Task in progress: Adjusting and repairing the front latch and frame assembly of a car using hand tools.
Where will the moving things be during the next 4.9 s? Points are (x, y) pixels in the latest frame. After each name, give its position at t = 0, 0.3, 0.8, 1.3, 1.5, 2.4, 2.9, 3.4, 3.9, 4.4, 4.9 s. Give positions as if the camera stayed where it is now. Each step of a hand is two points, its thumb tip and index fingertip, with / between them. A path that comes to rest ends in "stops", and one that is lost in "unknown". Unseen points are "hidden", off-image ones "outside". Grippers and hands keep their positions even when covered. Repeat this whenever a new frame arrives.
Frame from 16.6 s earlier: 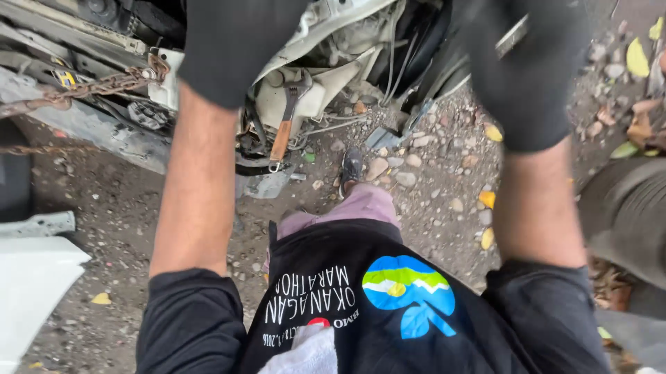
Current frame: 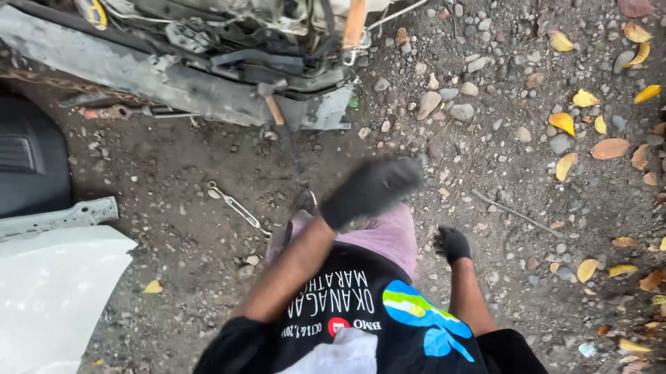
grey metal hood latch assembly: (189, 36) (189, 36) (189, 36) (189, 36) (189, 36) (189, 36) (189, 36) (189, 36) (189, 36) (189, 25) (222, 38)
left hand: (428, 213)/(430, 202) outside outside/(381, 355) (234, 276)/(229, 276) (254, 287)/(256, 289) (201, 259)/(205, 257) (188, 243)/(191, 249) (182, 184)/(182, 182) (167, 58)/(162, 41) (170, 43)/(176, 32) (174, 65)/(175, 61)
right hand: (440, 225)/(436, 225) (413, 253)/(410, 252) (382, 272)/(378, 270) (388, 309)/(385, 308) (387, 315)/(383, 316) (334, 271)/(332, 274) (333, 262)/(331, 263) (270, 127)/(278, 129) (188, 55)/(194, 34) (189, 56)/(197, 53) (223, 63)/(225, 58)

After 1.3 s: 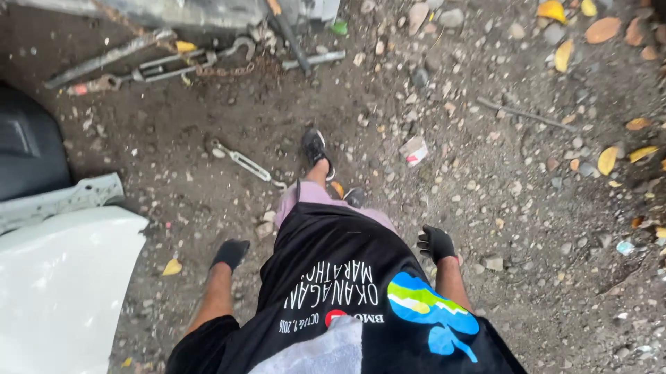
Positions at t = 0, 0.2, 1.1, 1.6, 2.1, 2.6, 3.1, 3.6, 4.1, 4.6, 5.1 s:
left hand: (253, 238)/(247, 241) (277, 244)/(279, 248) (212, 228)/(216, 227) (194, 211)/(198, 219) (173, 139)/(172, 139) outside outside outside outside outside outside
right hand: (425, 226)/(421, 229) (424, 238)/(420, 243) (357, 209)/(355, 215) (354, 194)/(352, 198) (255, 34)/(264, 40) outside outside outside outside outside outside

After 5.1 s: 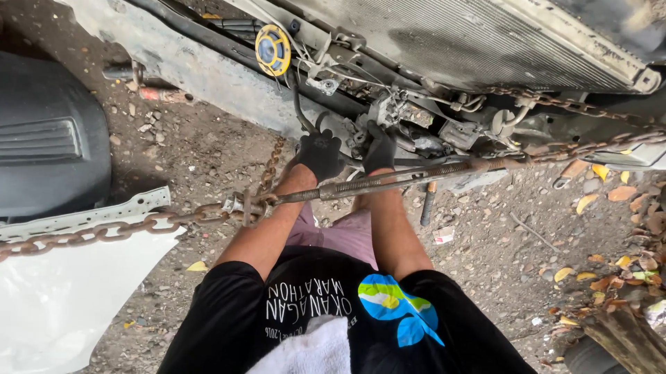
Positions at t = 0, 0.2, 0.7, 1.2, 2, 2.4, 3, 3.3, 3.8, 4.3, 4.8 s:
grey metal hood latch assembly: (381, 112) (378, 114) (381, 112) (377, 99) (380, 103) (373, 115) (376, 112) (376, 122) (382, 120) (384, 131) (382, 135)
left hand: (341, 160)/(334, 148) (349, 152)/(339, 130) (352, 167)/(340, 158) (342, 162)/(340, 152) (339, 160)/(336, 149) (333, 154)/(337, 143) (343, 145)/(356, 121) (339, 131)/(350, 128) (351, 124)/(353, 125) (352, 137)/(358, 136) (355, 141)/(357, 143)
right hand: (371, 124)/(378, 121) (369, 122)/(368, 123) (376, 120)/(371, 120) (377, 112)/(375, 114) (378, 116)/(378, 114) (371, 128)/(379, 123) (357, 131)/(371, 120) (409, 119)/(411, 118) (391, 112)/(396, 104) (394, 111)/(395, 101) (395, 112)/(392, 111)

